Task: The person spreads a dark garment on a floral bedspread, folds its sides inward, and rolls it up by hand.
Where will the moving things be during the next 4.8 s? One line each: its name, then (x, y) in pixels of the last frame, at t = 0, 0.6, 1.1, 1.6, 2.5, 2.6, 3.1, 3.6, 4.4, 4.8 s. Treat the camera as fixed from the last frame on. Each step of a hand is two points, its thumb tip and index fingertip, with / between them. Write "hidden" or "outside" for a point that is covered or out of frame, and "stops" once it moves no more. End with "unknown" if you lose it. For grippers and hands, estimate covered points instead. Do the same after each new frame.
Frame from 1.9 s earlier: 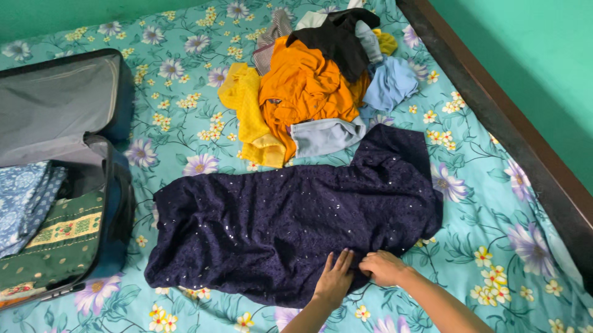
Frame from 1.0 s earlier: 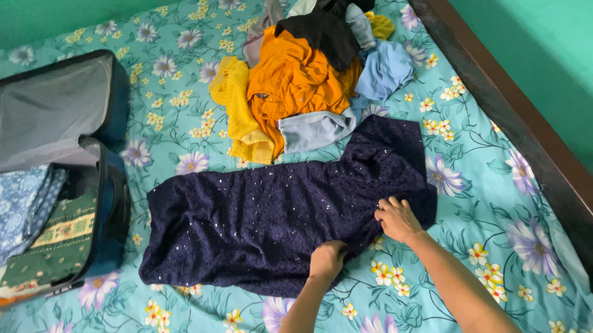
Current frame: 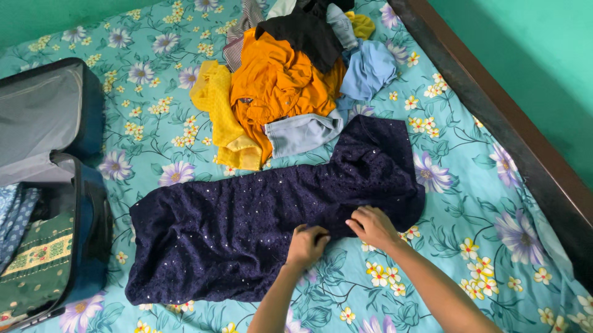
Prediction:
navy sequined garment: (280, 224) (278, 223) (276, 224) (277, 222) (279, 222) (276, 224) (287, 222) (295, 216) stops
left hand: (324, 239)/(323, 233) (333, 256)/(330, 239) (328, 230)/(321, 233) (321, 193)/(326, 205) (352, 250)/(330, 243) (346, 247)/(334, 239) (352, 225)/(336, 222) (351, 236)/(344, 234) (317, 204)/(327, 204) (335, 222)/(329, 231)
right hand: (350, 225)/(355, 224) (355, 205)/(357, 209) (353, 203)/(359, 208) (344, 213)/(346, 206) (364, 221)/(374, 230) (364, 222)/(371, 228) (363, 235)/(347, 219) (371, 211)/(369, 217) (343, 224)/(344, 213) (356, 219)/(351, 207)

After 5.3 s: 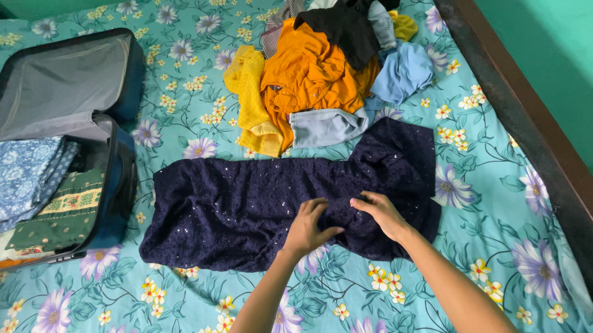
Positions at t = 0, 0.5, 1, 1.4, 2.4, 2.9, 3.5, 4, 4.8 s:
navy sequined garment: (293, 209) (291, 211) (290, 212) (290, 208) (289, 210) (289, 210) (293, 211) (291, 209) (325, 222)
left hand: (341, 230)/(327, 206) (335, 227)/(322, 220) (330, 239)/(318, 219) (312, 221)/(320, 228) (336, 231)/(331, 225) (326, 211)/(322, 207) (344, 228)/(330, 196) (357, 246)/(358, 209) (443, 286)/(458, 259)
right hand: (353, 203)/(355, 208) (352, 225)/(342, 203) (349, 214)/(351, 213) (349, 219)/(336, 208) (350, 211)/(356, 219) (360, 201)/(367, 193) (359, 189)/(359, 168) (409, 204)/(436, 186) (478, 189)/(464, 171)

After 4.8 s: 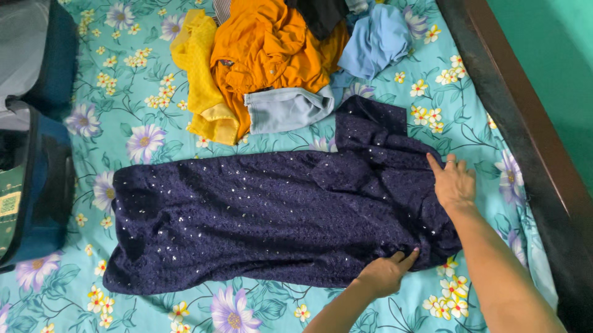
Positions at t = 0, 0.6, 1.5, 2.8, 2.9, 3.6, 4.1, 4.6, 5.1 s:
navy sequined garment: (283, 215) (288, 212) (283, 212) (265, 220) (265, 220) (247, 209) (252, 199) (229, 208) (219, 203)
left hand: (400, 278)/(417, 249) (381, 281)/(378, 257) (272, 286)/(273, 256) (167, 275)/(163, 250) (162, 267)/(163, 253) (125, 184)/(109, 184) (131, 180)/(132, 177) (115, 182)/(113, 172) (126, 226)/(119, 211)
right hand: (443, 174)/(429, 154) (381, 194)/(383, 175) (291, 295)/(283, 282) (185, 300)/(182, 277) (180, 293)/(180, 275) (163, 173)/(164, 165) (179, 163)/(173, 154) (157, 171)/(150, 164) (170, 196)/(164, 188)

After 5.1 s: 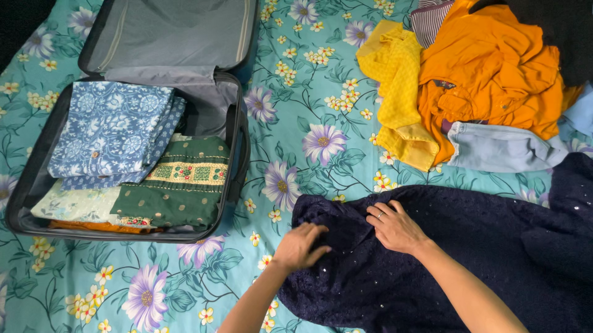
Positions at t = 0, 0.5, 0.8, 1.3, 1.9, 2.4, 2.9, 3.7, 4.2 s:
navy sequined garment: (477, 268) (477, 267) (472, 265) (467, 261) (471, 261) (478, 264) (470, 270) (464, 283) (471, 286)
left hand: (327, 249)/(323, 231) (347, 247)/(350, 227) (336, 248)/(329, 219) (310, 204)/(309, 198) (310, 175)/(298, 169) (310, 166)/(305, 159) (320, 225)/(306, 197) (288, 268)/(271, 251) (304, 240)/(295, 225)
right hand: (375, 229)/(368, 218) (366, 192)/(358, 183) (367, 191)/(357, 185) (370, 193)/(360, 184) (392, 185)/(390, 163) (400, 171)/(402, 167) (359, 223)/(363, 199) (307, 322)/(309, 267) (356, 245)/(349, 244)

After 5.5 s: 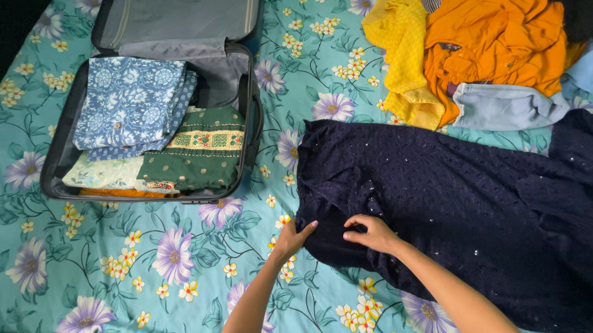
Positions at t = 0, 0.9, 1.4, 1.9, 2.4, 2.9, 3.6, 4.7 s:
navy sequined garment: (471, 222) (468, 224) (469, 224) (466, 217) (452, 205) (431, 190) (430, 187) (457, 213)
left hand: (316, 223)/(309, 223) (292, 267)/(278, 258) (316, 208)/(298, 208) (288, 224)/(275, 206) (321, 177)/(308, 160) (322, 171)/(307, 153) (322, 170)/(305, 154) (298, 157)/(290, 159)
right hand: (349, 240)/(347, 228) (343, 227)/(355, 208) (317, 263)/(315, 260) (302, 280)/(297, 275) (323, 165)/(319, 161) (304, 118)/(304, 114) (302, 139)/(304, 130) (330, 163)/(333, 141)

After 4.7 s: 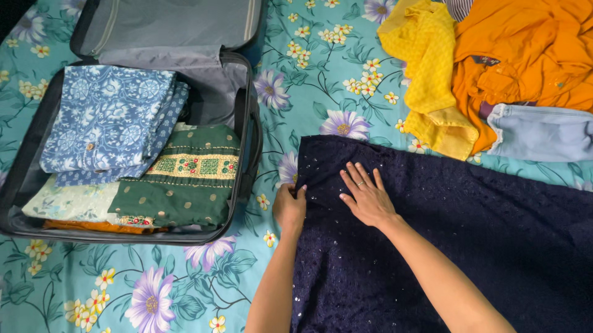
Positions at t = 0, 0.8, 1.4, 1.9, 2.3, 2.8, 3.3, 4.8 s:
navy sequined garment: (505, 270) (505, 283) (504, 285) (503, 276) (504, 276) (507, 272) (542, 273) (497, 278)
left hand: (304, 187)/(294, 188) (358, 242)/(339, 213) (433, 327)/(424, 299) outside (489, 293)/(488, 274) (533, 187)/(519, 166) (482, 265)/(489, 232) outside
right hand: (342, 195)/(345, 169) (398, 240)/(409, 210) (423, 260)/(417, 234) (455, 299)/(443, 274) (506, 283)/(498, 258) outside (515, 244)/(517, 217) outside

